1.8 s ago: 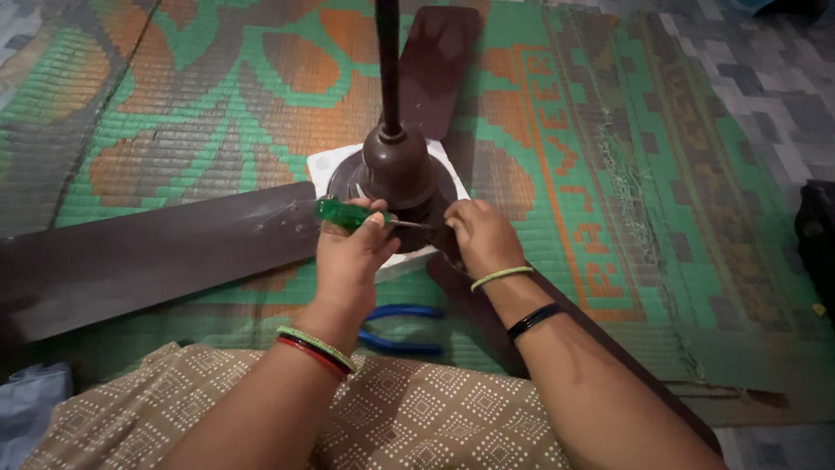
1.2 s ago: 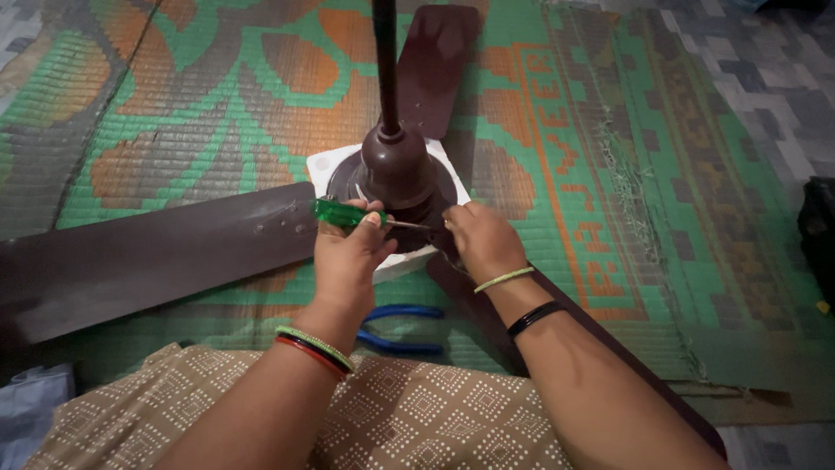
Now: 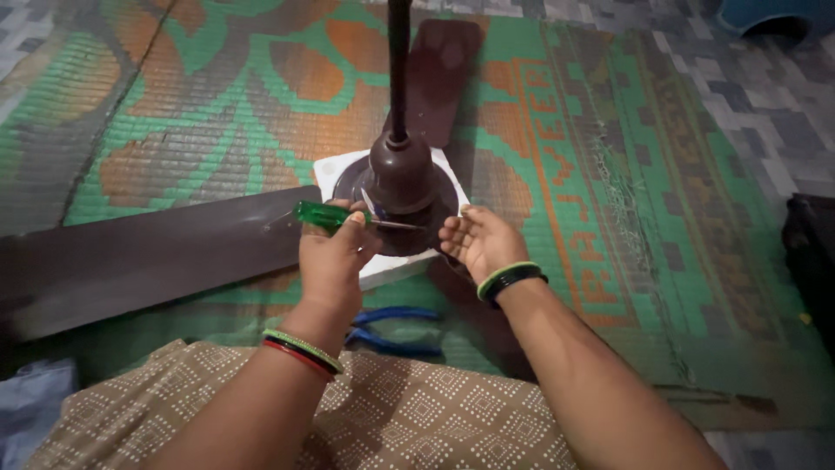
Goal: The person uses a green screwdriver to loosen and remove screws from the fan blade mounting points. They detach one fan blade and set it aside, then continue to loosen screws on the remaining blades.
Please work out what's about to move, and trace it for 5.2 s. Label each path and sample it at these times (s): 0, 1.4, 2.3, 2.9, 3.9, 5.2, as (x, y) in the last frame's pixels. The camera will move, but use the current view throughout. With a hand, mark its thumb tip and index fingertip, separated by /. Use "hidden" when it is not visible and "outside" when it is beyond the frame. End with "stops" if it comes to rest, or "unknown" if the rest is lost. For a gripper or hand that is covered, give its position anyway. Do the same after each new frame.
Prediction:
green-handled screwdriver: (347, 219) (259, 238) (270, 243) (274, 252) (252, 209) (374, 264)
small metal screw: (461, 217) (405, 263) hidden hidden (319, 287) (319, 287)
left hand: (358, 215)/(344, 204) (275, 236)/(257, 217) (287, 239)/(271, 223) (289, 251)/(272, 241) (276, 209)/(253, 189) (378, 260)/(375, 247)
right hand: (473, 211)/(464, 210) (412, 263)/(395, 233) (346, 315)/(332, 299) (341, 298)/(335, 295) (343, 234)/(338, 217) (465, 241)/(462, 231)

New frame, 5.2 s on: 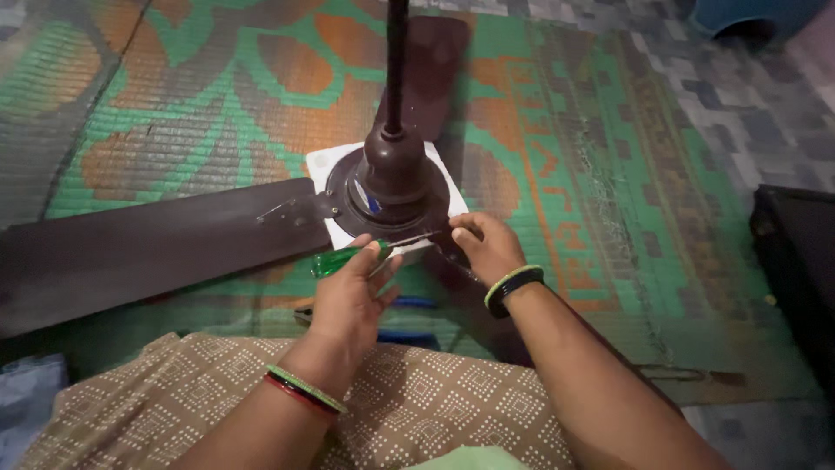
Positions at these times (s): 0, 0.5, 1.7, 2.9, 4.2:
green-handled screwdriver: (368, 255) (377, 251) (371, 244) (267, 187) (479, 121)
brown fan blade: (538, 321) (531, 313) (518, 272) (484, 225) (652, 141)
left hand: (372, 250)/(369, 238) (386, 248)/(381, 236) (360, 213)/(385, 207) (247, 125)/(285, 106) (522, 110)/(507, 71)
right hand: (457, 232)/(454, 223) (467, 236)/(480, 219) (449, 172)/(452, 167) (447, 283)/(461, 118) (579, 239)/(654, 88)

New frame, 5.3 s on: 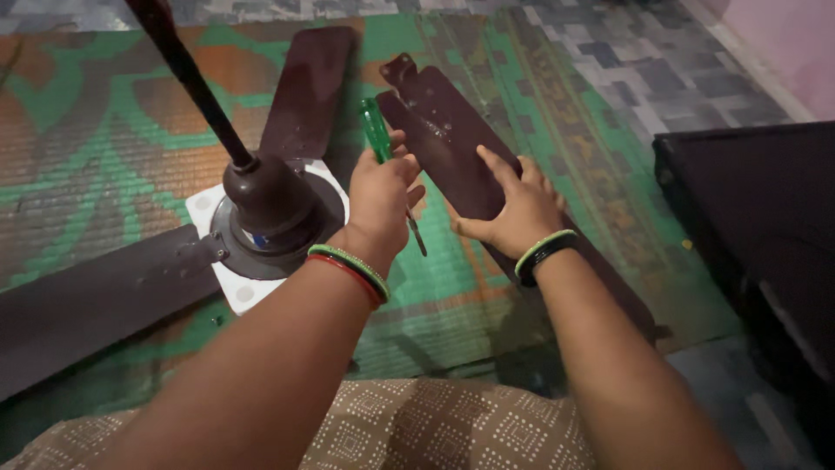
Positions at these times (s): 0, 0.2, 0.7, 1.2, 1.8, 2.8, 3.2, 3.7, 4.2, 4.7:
green-handled screwdriver: (388, 164) (390, 169) (402, 182) (401, 192) (394, 184) (395, 156) (372, 124) (236, 128) (179, 156) (189, 219)
brown fan blade: (509, 202) (510, 205) (508, 209) (501, 218) (502, 219) (474, 248) stops
left hand: (410, 164)/(401, 135) (410, 171)/(401, 144) (421, 181)/(414, 161) (417, 186)/(412, 173) (408, 181)/(405, 171) (407, 144)/(406, 130) (390, 112)/(390, 86) (245, 110)/(245, 72) (185, 147)/(194, 104) (198, 203)/(204, 172)
right hand: (457, 232)/(484, 149) (458, 232)/(484, 153) (453, 231)/(479, 162) (441, 231)/(465, 169) (422, 217)/(448, 164) (432, 151)/(448, 115) (407, 111)/(418, 60) (274, 105)/(267, 34) (229, 142)/(217, 74) (271, 170)/(287, 114)

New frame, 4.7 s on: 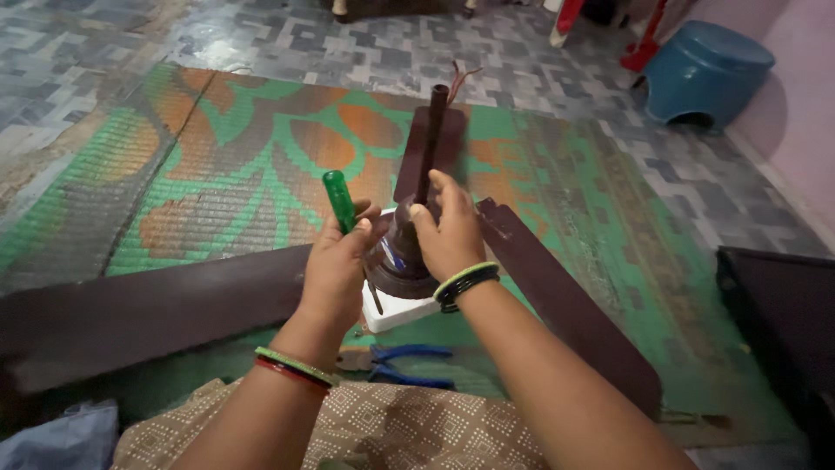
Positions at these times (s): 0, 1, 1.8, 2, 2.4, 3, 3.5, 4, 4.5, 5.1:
green-handled screwdriver: (351, 235) (395, 217) (374, 233) (374, 242) (376, 247) (360, 252) (354, 247) (352, 244) (351, 242) (343, 250)
left hand: (365, 224)/(367, 203) (409, 214)/(416, 201) (391, 228)/(392, 212) (389, 235)/(389, 224) (389, 240)/(391, 232) (374, 252)/(369, 253) (363, 252)/(351, 246) (361, 249)/(353, 235) (357, 246)/(346, 235) (358, 254)/(345, 242)
right hand: (417, 210)/(435, 173) (414, 155)/(415, 171) (414, 200)/(420, 190) (415, 217)/(425, 200) (413, 235)/(438, 210) (448, 239)/(456, 234) (444, 276)/(460, 255) (449, 285)/(459, 259) (458, 291)/(462, 263) (471, 276)/(463, 247)

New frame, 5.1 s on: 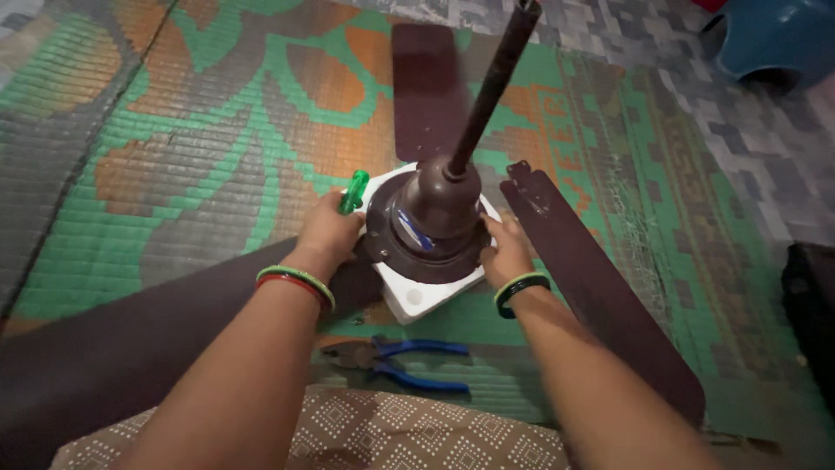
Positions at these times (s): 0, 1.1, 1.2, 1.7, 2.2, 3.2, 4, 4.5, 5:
green-handled screwdriver: (347, 209) (374, 220) (377, 219) (395, 221) (402, 222) (401, 218) (396, 219) (397, 217) (397, 206)
brown ceiling fan motor with downrod: (436, 211) (391, 260) stops
left hand: (364, 216)/(349, 199) (377, 237)/(383, 212) (383, 239)/(388, 212) (394, 244)/(400, 200) (394, 247)/(406, 202) (392, 249)/(405, 198) (400, 231)/(404, 194) (400, 228)/(399, 205) (399, 224)/(398, 204)
right hand: (491, 248)/(484, 214) (403, 203)/(405, 181) (387, 206)/(389, 182) (399, 200)/(406, 183) (407, 202)/(414, 182) (405, 198)/(416, 179) (391, 201)/(416, 192) (398, 205)/(413, 189) (387, 193)/(404, 176)

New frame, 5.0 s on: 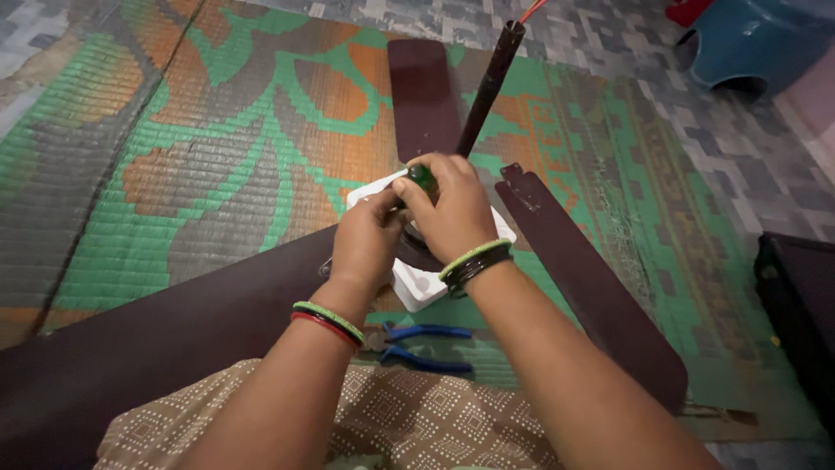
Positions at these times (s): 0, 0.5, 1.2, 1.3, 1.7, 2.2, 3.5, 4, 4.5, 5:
left hand: (408, 214)/(406, 196) (404, 217)/(404, 197) (411, 207)/(410, 185) (411, 209)/(409, 186) (408, 200)/(405, 175) (414, 201)/(398, 182) (407, 202)/(406, 182) (407, 205)/(403, 180) (411, 207)/(408, 178) (411, 208)/(403, 185)
right hand: (401, 182)/(415, 168) (394, 175)/(415, 177) (407, 182)/(400, 165) (406, 182)/(398, 166) (399, 184)/(397, 164) (401, 180)/(408, 174) (401, 178)/(416, 161) (407, 180)/(409, 172) (414, 189)/(400, 179) (400, 183)/(410, 173)

